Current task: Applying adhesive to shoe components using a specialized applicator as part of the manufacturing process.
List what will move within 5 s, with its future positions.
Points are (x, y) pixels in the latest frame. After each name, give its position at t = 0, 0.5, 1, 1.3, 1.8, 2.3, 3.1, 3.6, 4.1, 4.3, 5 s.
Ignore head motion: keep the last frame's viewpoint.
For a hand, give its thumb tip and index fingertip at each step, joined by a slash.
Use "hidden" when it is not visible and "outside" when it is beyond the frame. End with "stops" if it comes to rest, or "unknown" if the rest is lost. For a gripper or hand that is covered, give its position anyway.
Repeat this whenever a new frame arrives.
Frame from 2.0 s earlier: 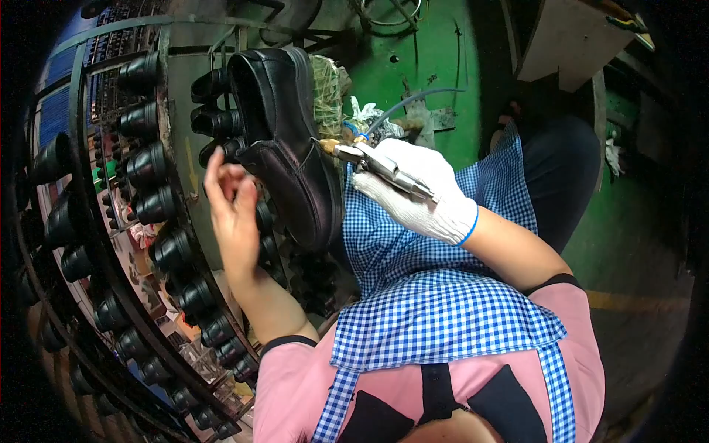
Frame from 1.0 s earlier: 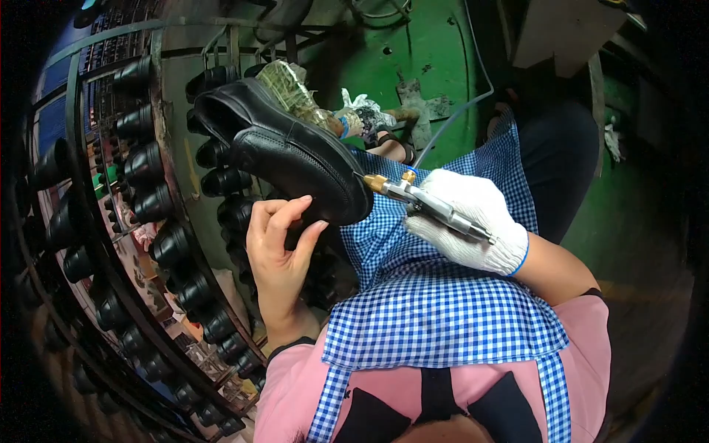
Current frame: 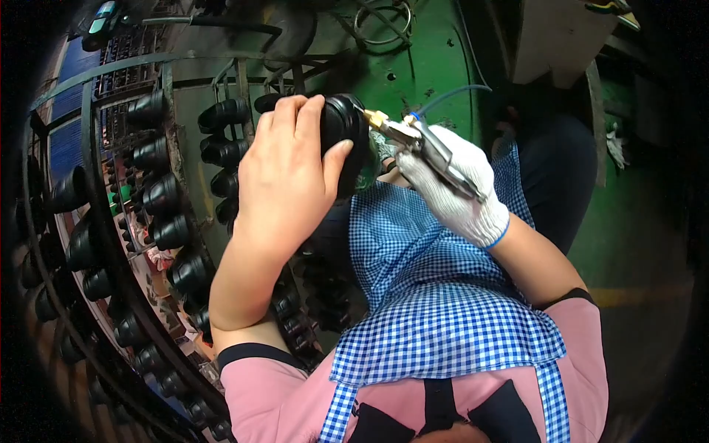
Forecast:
metal adhesive applicator gun: (427, 147) (394, 119) (377, 157) (373, 185) (384, 228) (401, 262) (444, 151) (458, 180) (461, 154) (467, 146) (423, 146)
black leather shoe: (330, 144) (308, 165) (292, 177) (294, 180) (296, 183) (298, 182) (334, 149) (338, 161) (322, 171) (323, 160) (40, 138)
tape-wrapped swivel shoe stand: (371, 155) (353, 144) (337, 135) (329, 127) (326, 129) (326, 125) (370, 170) (366, 189) (336, 156) stops
left hand: (339, 142)/(318, 101) (322, 111)/(287, 97) (295, 95)/(255, 98) (283, 96)/(246, 105) (273, 95)/(239, 108) (271, 94)/(236, 105) (340, 152)/(314, 106) (349, 177)/(326, 126) (283, 245)/(268, 224) (304, 258)/(301, 242) (57, 118)/(48, 122)
right hand: (397, 163)/(403, 153) (361, 135)/(372, 130) (354, 175)/(358, 157) (354, 197)/(362, 185) (366, 242)/(378, 231) (385, 274)/(390, 257) (428, 160)/(424, 152) (433, 195)/(427, 179) (451, 162)/(445, 151) (454, 150)/(447, 144) (406, 172)/(407, 112)

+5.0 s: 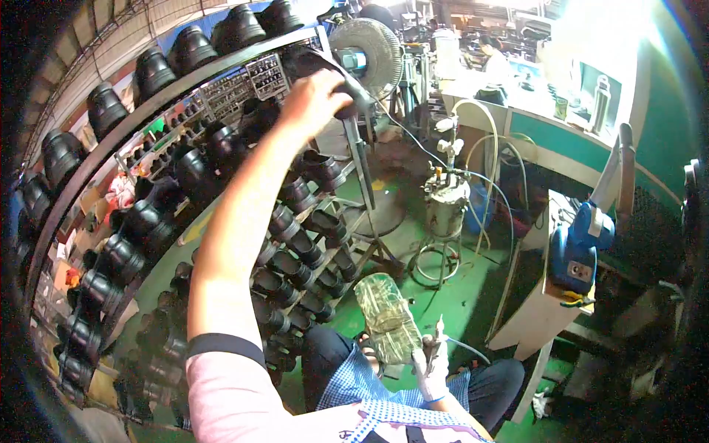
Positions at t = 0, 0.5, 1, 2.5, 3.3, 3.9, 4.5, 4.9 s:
metal adhesive applicator gun: (435, 346) (436, 341) (430, 344) (430, 385) (433, 396) (454, 354) (430, 318) (406, 338)
black leather shoe: (330, 80) (304, 100) stops
black leather shoe: (258, 116) (278, 119) (339, 194) (385, 315) (391, 315) (431, 314) (397, 300) (376, 298)
tape-wrapped swivel shoe stand: (388, 318) (388, 318) (388, 318) (395, 332) (402, 324) (379, 327) (359, 329) (371, 315)
left hand: (348, 101)/(338, 86) (300, 96)/(277, 88) (347, 249)/(334, 223) (372, 371)/(392, 366) (392, 361)/(412, 356) (428, 318)/(445, 295) (416, 267)/(405, 246) (360, 271)/(352, 249)
right hand: (415, 354)/(441, 324) (422, 348)/(435, 332) (409, 350)/(427, 326) (415, 390)/(418, 385) (418, 401)/(427, 393) (439, 354)/(445, 348) (418, 316)/(421, 314) (393, 337)/(403, 334)

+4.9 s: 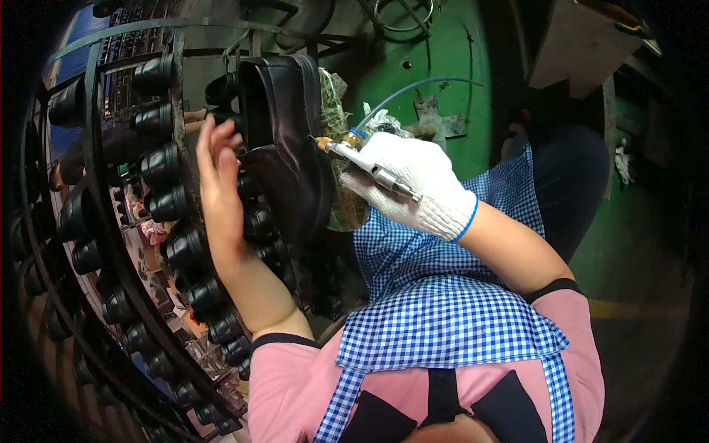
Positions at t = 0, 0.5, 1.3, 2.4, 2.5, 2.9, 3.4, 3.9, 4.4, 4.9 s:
metal adhesive applicator gun: (371, 167) (392, 198) (455, 234) (385, 139) (382, 147) (372, 181) (369, 220) (380, 260) (430, 182) (404, 162)
black leather shoe: (286, 144) (293, 159) (315, 178) (301, 159) (300, 163) (300, 162) (303, 160) (302, 163) (300, 163) (309, 141)
tape-wrapped swivel shoe stand: (338, 138) (341, 136) (350, 129) (357, 184) (357, 187) (353, 186) (353, 158) (355, 173) (364, 178) (364, 178)
left hand: (230, 143)/(218, 117) (294, 240)/(275, 209) (347, 232)/(355, 198) (313, 79)/(278, 65) (310, 77)/(275, 68) (309, 74)/(270, 66) (311, 71)/(270, 65) (306, 69)/(268, 66) (298, 71)/(261, 62) (299, 213)/(280, 203)
right hand: (347, 181)/(363, 164) (374, 210)/(385, 197) (438, 256)/(446, 233) (362, 150)/(372, 135) (360, 157)/(373, 142) (376, 192)/(375, 169) (376, 231)/(382, 206) (387, 266)/(389, 249) (408, 202)/(416, 183) (391, 173)/(400, 161)

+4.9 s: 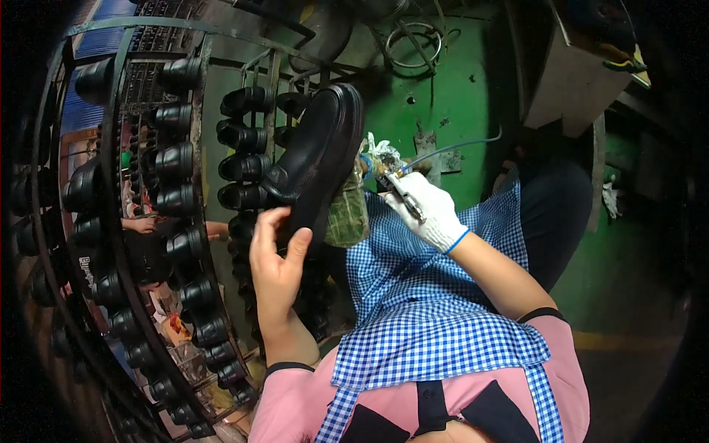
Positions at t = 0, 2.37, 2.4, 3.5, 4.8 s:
metal adhesive applicator gun: (399, 190) (401, 154) (400, 154) (422, 169) (404, 135)
black leather shoe: (316, 161) (324, 200) (323, 201) (322, 203) (339, 209)
left hand: (300, 225)/(282, 214) (341, 247)/(325, 226) (341, 247)/(326, 227) (342, 247)/(324, 226) (327, 320)/(317, 312)
right hand: (386, 200)/(395, 189) (375, 168)/(372, 144) (374, 168)/(372, 144) (392, 182)/(396, 164) (388, 145)/(369, 133)

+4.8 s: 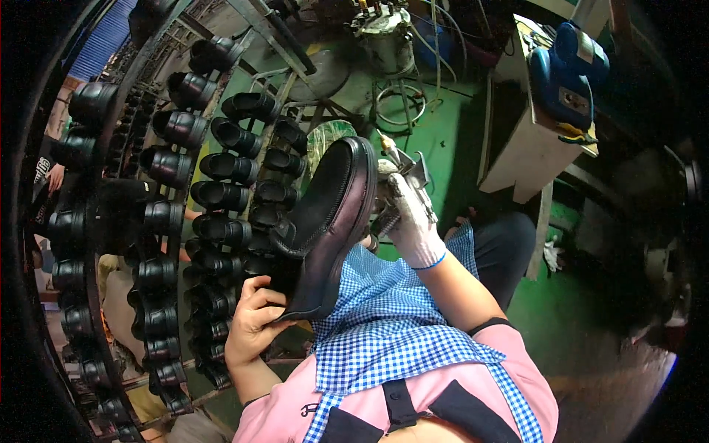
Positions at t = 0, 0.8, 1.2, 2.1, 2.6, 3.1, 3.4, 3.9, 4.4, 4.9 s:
metal adhesive applicator gun: (403, 175) (417, 196) (438, 200) (445, 202) (430, 210) (410, 216) (376, 218) (394, 221) (403, 243) (420, 263)
black leather shoe: (327, 227) (93, 28) (130, 6) (130, 30) stops
black leather shoe: (69, 225) (69, 225) (69, 225) (69, 225) (92, 79) hidden (271, 173) (323, 186) (316, 195) (317, 198)
tape-wrapped swivel shoe stand: (328, 150) (328, 150) (328, 150) (328, 150) (328, 150) (328, 150) (328, 150) (328, 150) (360, 188) (374, 183)
left hand: (296, 330)/(288, 319) (138, 28)/(122, 34) outside (125, 43)/(101, 41) (140, 35)/(134, 30) (84, 61)/(72, 53) (285, 249)/(282, 236) (317, 266)/(294, 218) (329, 269)/(294, 220) (330, 267)/(354, 252)
right hand: (390, 180)/(374, 167) (399, 207)/(412, 167) (414, 205)/(433, 167) (431, 209)/(434, 182) (412, 213)/(424, 177) (389, 225)/(401, 188) (356, 230)/(379, 184) (380, 222)/(387, 211) (387, 250)/(387, 241) (400, 272)/(399, 264)

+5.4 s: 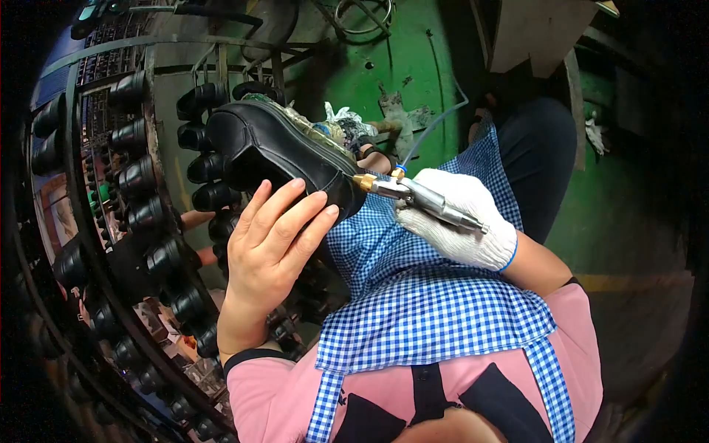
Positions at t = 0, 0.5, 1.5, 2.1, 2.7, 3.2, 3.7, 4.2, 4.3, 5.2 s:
metal adhesive applicator gun: (421, 197) (438, 203) (332, 139) (377, 186) (433, 215) (423, 150) (352, 124) (353, 174) (356, 185) (378, 241)
black leather shoe: (284, 157) (290, 153) (259, 148) (271, 160) (276, 160) (318, 125) (271, 155) stops
tape-wrapped swivel shoe stand: (301, 122) (313, 117) (297, 112) (298, 117) (287, 116) (302, 129) (312, 139) (304, 125) (306, 123) (312, 129)
left hand: (311, 234)/(333, 209) (321, 211)/(339, 175) (203, 97)/(185, 82) (288, 245)/(258, 211) (314, 217)/(335, 172) (325, 139)/(305, 80) (277, 73)/(240, 65) (258, 67)/(223, 78) (256, 67)/(221, 78) (250, 65)/(214, 76)
right hand: (394, 221)/(407, 208) (408, 225)/(421, 208) (309, 151)/(320, 137) (352, 208)/(368, 192) (414, 234)/(420, 213) (395, 166)/(403, 149) (329, 140)/(334, 124) (336, 184)/(344, 172) (339, 194)/(347, 182) (364, 256)/(372, 237)

